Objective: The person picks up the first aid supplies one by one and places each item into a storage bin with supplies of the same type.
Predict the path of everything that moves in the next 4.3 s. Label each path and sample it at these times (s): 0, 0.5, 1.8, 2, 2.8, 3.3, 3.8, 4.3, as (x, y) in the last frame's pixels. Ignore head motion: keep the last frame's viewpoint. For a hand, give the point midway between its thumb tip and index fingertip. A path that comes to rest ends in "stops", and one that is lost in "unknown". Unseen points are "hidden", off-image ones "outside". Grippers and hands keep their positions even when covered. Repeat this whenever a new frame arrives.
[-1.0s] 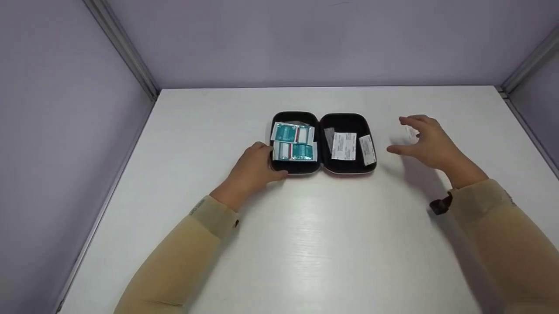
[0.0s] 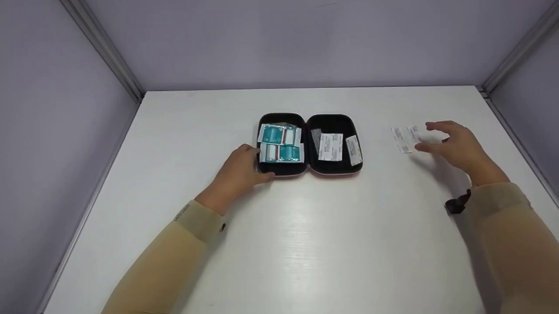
narrow white wrapped bandage strip: (416, 138) (416, 138) (416, 137) (417, 137) (420, 128) (401, 124) (373, 126) (354, 125)
right hand: (418, 133) (421, 144) (424, 144) (427, 142) (428, 132) (410, 128) (383, 131) (364, 131)

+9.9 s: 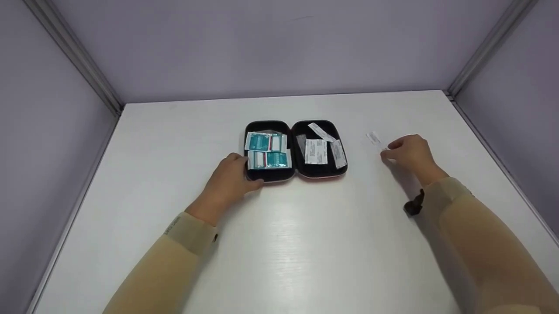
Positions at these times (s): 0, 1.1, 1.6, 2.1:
narrow white wrapped bandage strip: (378, 142) (372, 134) (352, 126) (336, 130)
right hand: (385, 150) (379, 141) (360, 135) (346, 138)

